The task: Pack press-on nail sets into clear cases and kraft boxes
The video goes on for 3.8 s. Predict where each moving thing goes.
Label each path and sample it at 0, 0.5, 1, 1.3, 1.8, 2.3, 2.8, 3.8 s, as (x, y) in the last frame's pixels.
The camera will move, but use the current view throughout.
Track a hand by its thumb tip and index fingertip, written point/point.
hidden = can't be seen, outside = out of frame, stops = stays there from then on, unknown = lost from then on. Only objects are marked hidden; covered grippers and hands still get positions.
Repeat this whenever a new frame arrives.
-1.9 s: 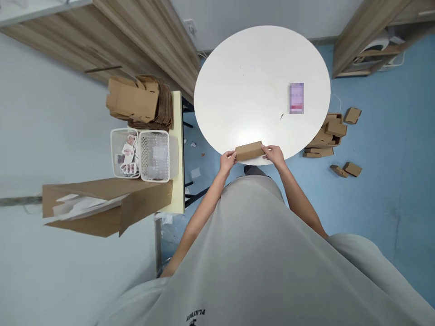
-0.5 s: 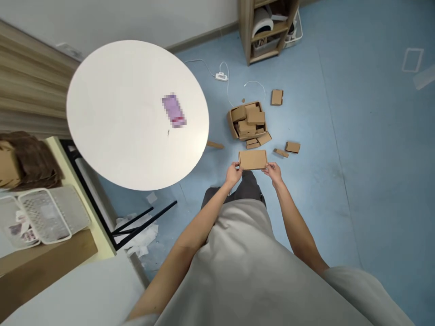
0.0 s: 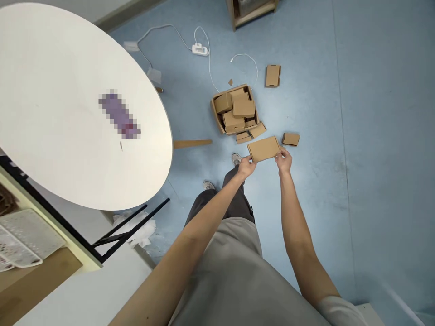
folded kraft box: (264, 149) (252, 134) hidden hidden hidden hidden hidden hidden

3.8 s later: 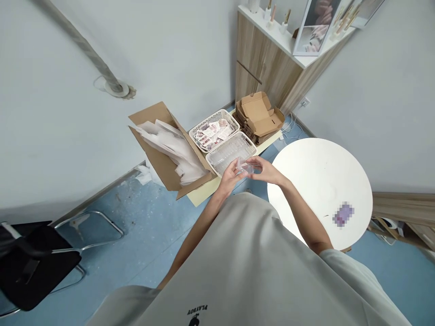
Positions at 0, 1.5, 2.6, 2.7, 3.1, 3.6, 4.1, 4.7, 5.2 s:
clear hinged plastic case: (244, 168) (245, 171) (244, 167) (247, 165) (252, 174) (252, 167) (266, 168) (284, 185) (286, 184)
left hand: (247, 172)/(242, 158) (234, 157)/(237, 155) (241, 160)/(239, 159) (245, 160)/(243, 159) (248, 164)/(245, 159) (245, 164)/(243, 163) (255, 168)/(251, 163) (268, 175)/(265, 171) (260, 174)/(258, 170)
right hand: (247, 176)/(246, 163) (253, 183)/(245, 184) (250, 154)/(248, 162) (248, 154)/(247, 163) (243, 159)/(245, 167) (259, 158)/(256, 167) (272, 163)/(269, 169) (286, 183)/(286, 188) (288, 182)/(288, 182)

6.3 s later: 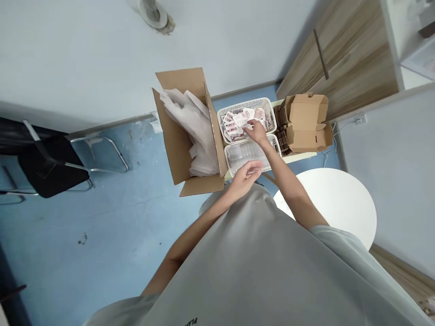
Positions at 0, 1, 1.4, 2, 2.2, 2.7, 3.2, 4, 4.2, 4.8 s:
card of purple press-on nails: hidden (238, 120) (242, 118) (270, 162) (270, 195) (283, 239) (305, 245) (319, 258) (318, 258) (314, 254)
left hand: (262, 170)/(263, 166) (254, 161)/(254, 156) (252, 164)/(254, 158) (257, 177)/(253, 165) (261, 196)/(264, 190) (280, 242)/(277, 233) (308, 254)/(302, 237) (326, 269)/(314, 251) (322, 262)/(312, 251) (314, 255)/(306, 249)
right hand: (242, 128)/(246, 124) (235, 129)/(240, 113) (238, 126)/(243, 111) (277, 156)/(258, 162) (280, 189)/(260, 189) (294, 245)/(275, 234) (317, 258)/(307, 248) (330, 271)/(317, 256) (327, 268)/(316, 255) (322, 260)/(312, 252)

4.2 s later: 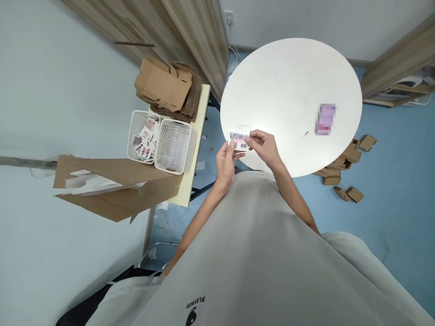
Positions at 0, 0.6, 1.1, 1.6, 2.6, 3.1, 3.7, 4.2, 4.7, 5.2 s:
card of purple press-on nails: (239, 140) (235, 143) (236, 142) (237, 142) (237, 146) (236, 148) stops
left hand: (235, 140)/(239, 143) (227, 145)/(233, 147) (228, 143)/(234, 146) (229, 142)/(234, 146) (231, 147)/(235, 151) (230, 151)/(234, 154) (230, 151)/(234, 155) (230, 149)/(236, 153) stops
right hand: (241, 138)/(245, 141) (238, 138)/(242, 142) (238, 137)/(241, 141) (240, 138)/(241, 140) (241, 143)/(241, 144) (240, 147)/(241, 142) (243, 147)/(241, 146) (250, 142)/(246, 141) (249, 144)/(244, 138) (247, 147)/(244, 143)

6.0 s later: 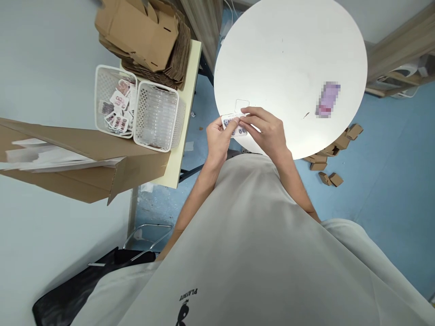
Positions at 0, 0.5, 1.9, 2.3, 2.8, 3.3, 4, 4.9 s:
card of purple press-on nails: (235, 125) (233, 123) (236, 123) (236, 124) (236, 122) (237, 122) (237, 116) (241, 111)
left hand: (241, 113)/(237, 120) (238, 111)/(235, 118) (244, 116)/(237, 109) (241, 118)/(237, 109) (242, 123)/(237, 105) (236, 117)/(235, 102) (236, 113)/(236, 101) (232, 114)/(231, 107)
right hand: (242, 122)/(237, 123) (240, 118)/(235, 117) (247, 117)/(241, 116) (245, 118)/(241, 116) (244, 116)/(240, 114) (245, 116)/(240, 115) (240, 121)/(241, 109) (250, 111)/(245, 98)

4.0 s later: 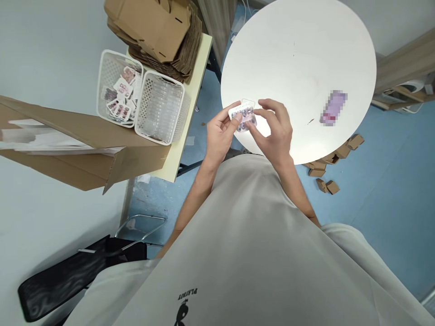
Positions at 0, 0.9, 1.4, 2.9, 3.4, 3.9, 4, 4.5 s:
clear hinged plastic case: (248, 103) (248, 103) (248, 103) (248, 103) (248, 103) (248, 103) (248, 103) (243, 113)
card of purple press-on nails: (243, 118) (247, 113) (247, 112) (249, 112) (245, 123) (242, 125) (243, 124) (243, 128)
left hand: (243, 116)/(244, 103) (238, 115)/(237, 108) (239, 113)/(239, 106) (251, 119)/(250, 117) (241, 122)/(240, 120) (234, 126)/(236, 123) (234, 124)/(235, 120) (241, 121)/(240, 118)
right hand: (246, 123)/(247, 111) (257, 115)/(253, 101) (242, 124)/(245, 112) (252, 109)/(244, 113) (249, 120)/(251, 125) (248, 125)/(248, 127) (249, 124)/(249, 127) (247, 120)/(249, 122)

